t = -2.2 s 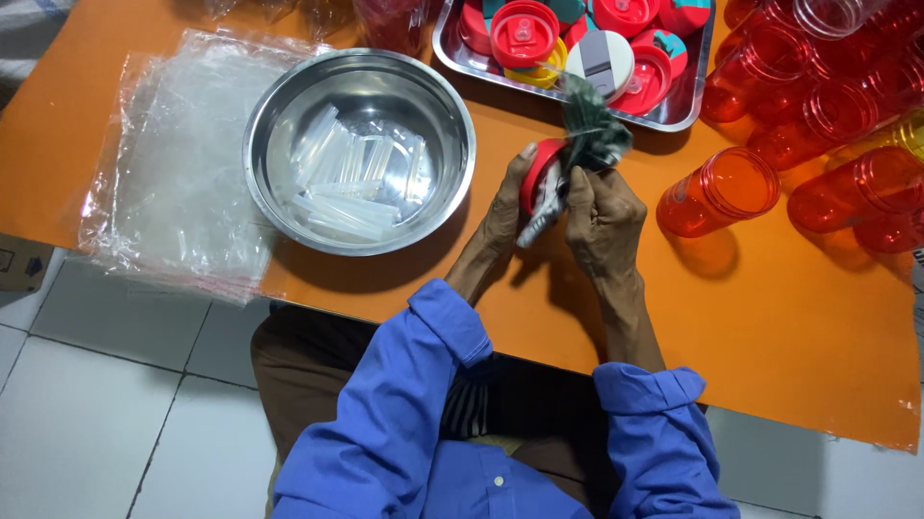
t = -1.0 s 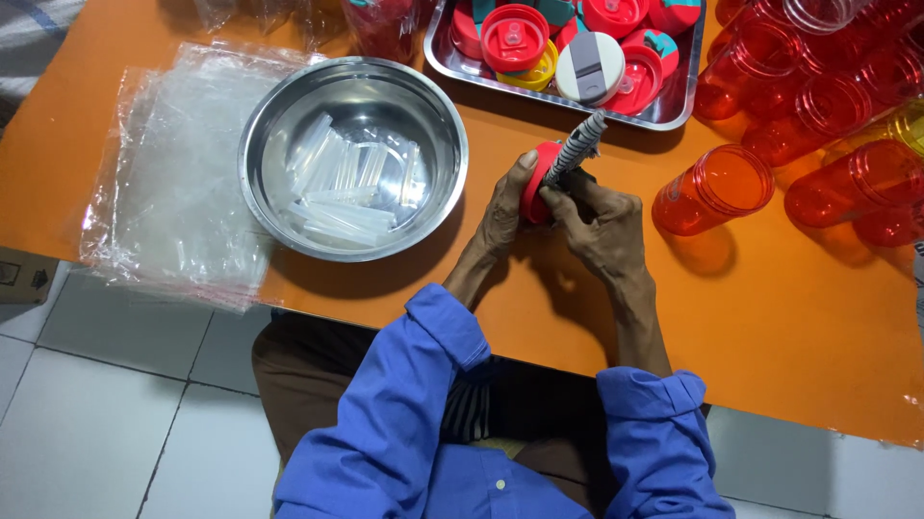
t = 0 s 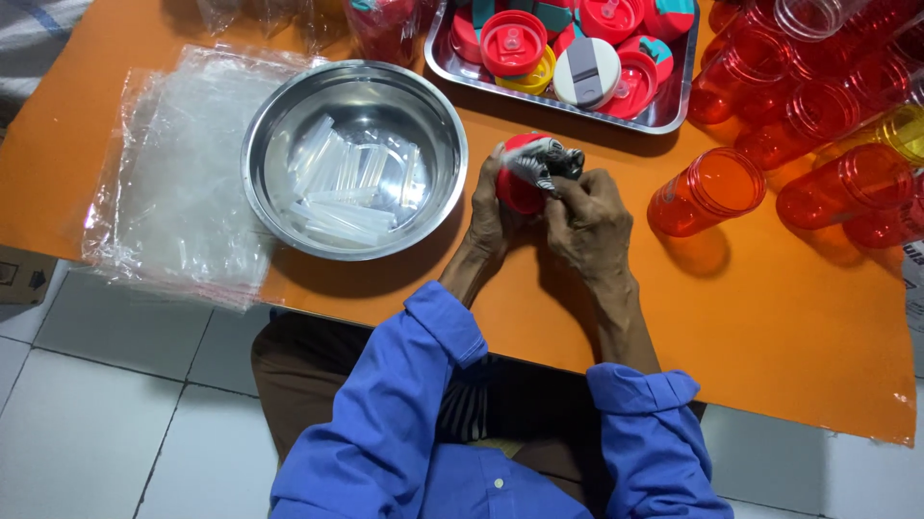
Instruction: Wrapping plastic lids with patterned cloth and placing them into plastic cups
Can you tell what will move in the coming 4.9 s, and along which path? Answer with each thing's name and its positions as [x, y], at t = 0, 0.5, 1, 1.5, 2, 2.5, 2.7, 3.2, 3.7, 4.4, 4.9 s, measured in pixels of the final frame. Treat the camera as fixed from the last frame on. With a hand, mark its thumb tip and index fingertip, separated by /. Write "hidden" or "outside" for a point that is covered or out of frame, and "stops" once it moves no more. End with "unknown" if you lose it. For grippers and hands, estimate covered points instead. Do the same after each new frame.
red plastic lid with teal tab: [524, 174] [541, 175] [528, 174] [541, 177] [540, 168] [540, 179] [549, 181] [531, 172] [525, 178] [517, 186] hidden
green and white patterned cloth: [549, 163] [560, 188] [566, 147] [560, 181] [549, 189] [580, 186] [589, 190] [520, 220] [508, 210] [555, 193] [526, 185]
left hand: [502, 145]/[549, 156] [528, 161]/[548, 157] [510, 147]/[543, 147] [529, 157]/[564, 162] [534, 157]/[555, 154] [561, 190]/[544, 152] [561, 194]/[543, 162] [515, 135]/[546, 157] [513, 172]/[538, 178] [489, 146]/[531, 138] [516, 153]/[535, 165]
right hand: [554, 197]/[554, 188] [543, 194]/[547, 196] [571, 186]/[563, 229] [554, 197]/[537, 196] [553, 197]/[554, 199] [602, 179]/[604, 154] [608, 173]/[609, 157] [540, 216]/[534, 188] [521, 185]/[523, 166] [568, 171]/[564, 170] [517, 188]/[534, 160]

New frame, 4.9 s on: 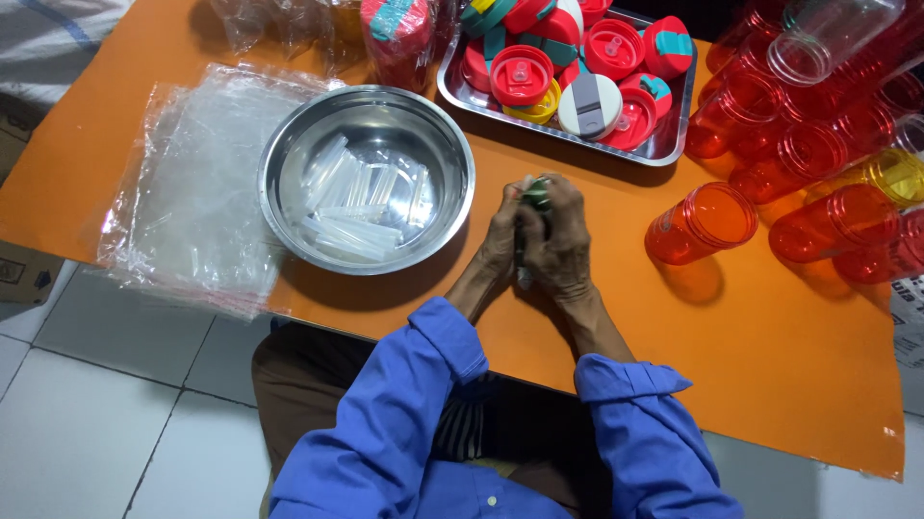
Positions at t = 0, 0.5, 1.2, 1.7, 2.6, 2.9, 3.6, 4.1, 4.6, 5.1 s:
red plastic lid with teal tab: hidden hidden [530, 213] [554, 185] [553, 194] [547, 210] [531, 208] [521, 193] [533, 212] [545, 218]
green and white patterned cloth: [533, 206] [531, 195] [557, 197] [567, 198] [561, 206] [581, 200] [560, 220] [518, 241] [562, 235] [607, 295]
left hand: [524, 175]/[541, 187] [523, 166]/[525, 181] [545, 172]/[545, 181] [542, 163]/[548, 194] [545, 193]/[552, 174] [550, 174]/[577, 175] [498, 166]/[543, 178] [498, 165]/[536, 176] [536, 183]/[534, 179] [561, 213]/[537, 186]
right hand: [525, 209]/[542, 183] [521, 204]/[548, 176] [552, 181]/[564, 174] [554, 183]/[581, 171] [558, 188]/[578, 167] [584, 177]/[601, 166] [578, 178]/[562, 176] [531, 212]/[535, 191] [574, 197]/[569, 185] [626, 266]/[630, 257]

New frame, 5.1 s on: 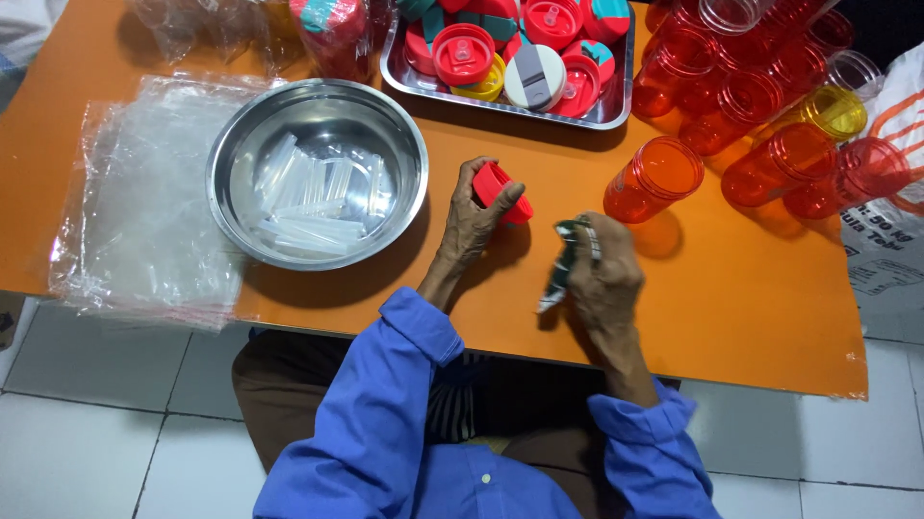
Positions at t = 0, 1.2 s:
red plastic lid with teal tab: [501, 193] [518, 220]
green and white patterned cloth: [567, 259] [689, 242]
left hand: [515, 186]/[490, 163] [546, 266]/[499, 184]
right hand: [581, 228]/[584, 220] [684, 274]/[735, 255]

